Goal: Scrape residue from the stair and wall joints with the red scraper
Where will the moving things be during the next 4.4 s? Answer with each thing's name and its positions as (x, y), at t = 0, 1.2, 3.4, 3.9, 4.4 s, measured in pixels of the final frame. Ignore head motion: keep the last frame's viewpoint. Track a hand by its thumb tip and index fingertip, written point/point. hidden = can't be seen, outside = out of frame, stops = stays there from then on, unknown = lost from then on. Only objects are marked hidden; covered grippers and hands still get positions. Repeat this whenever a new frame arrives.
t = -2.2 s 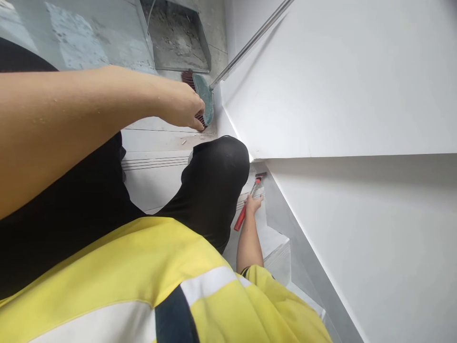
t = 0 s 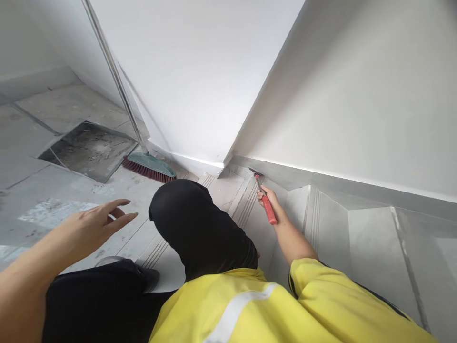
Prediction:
red-handled scraper: (264, 196) (228, 191) (222, 172) stops
right hand: (259, 186)/(259, 188) (227, 186)/(230, 187) unknown

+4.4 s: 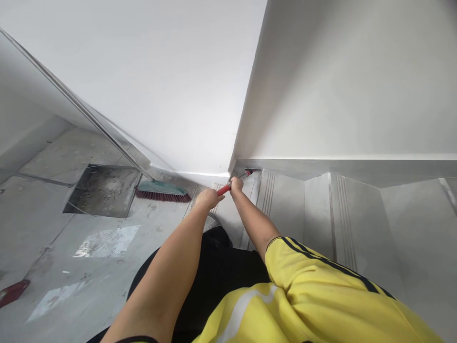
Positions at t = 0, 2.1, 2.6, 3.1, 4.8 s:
red-handled scraper: (230, 186) (233, 182) (232, 181) (237, 182) (242, 195)
left hand: (224, 196)/(215, 197) (227, 192)/(218, 193) (228, 189)/(219, 188) (236, 189)/(228, 190) (241, 208)/(237, 206)
right hand: (231, 180)/(231, 179) (230, 179)/(233, 179) (232, 177)/(236, 176) (234, 178)/(239, 179) (239, 188)/(240, 188)

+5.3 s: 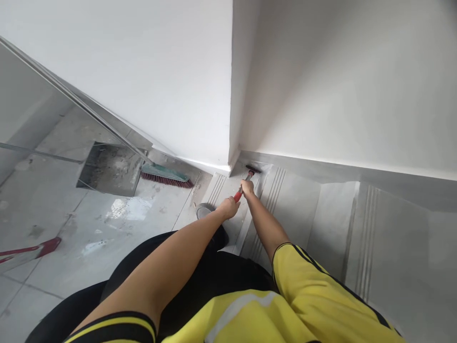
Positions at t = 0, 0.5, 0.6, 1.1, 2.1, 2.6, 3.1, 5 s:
red-handled scraper: (241, 191) (243, 190) (242, 188) (245, 192) (249, 191) (250, 189) (245, 188) (244, 176)
right hand: (243, 183)/(243, 183) (244, 182)/(244, 182) (243, 182)/(243, 181) (245, 181)/(244, 181) (247, 181)/(249, 181) (248, 177)/(250, 178) (247, 177)/(249, 176) unknown

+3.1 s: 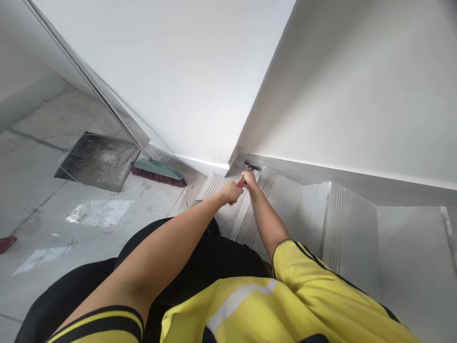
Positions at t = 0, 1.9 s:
red-handled scraper: (243, 180) (244, 168)
left hand: (244, 190)/(240, 192) (244, 169)/(241, 172)

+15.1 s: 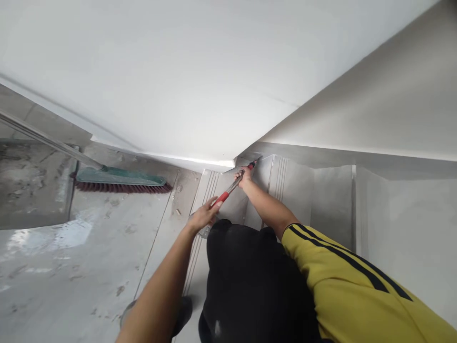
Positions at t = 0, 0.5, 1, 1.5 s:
left hand: (218, 204)/(214, 198) (229, 206)/(223, 199) stops

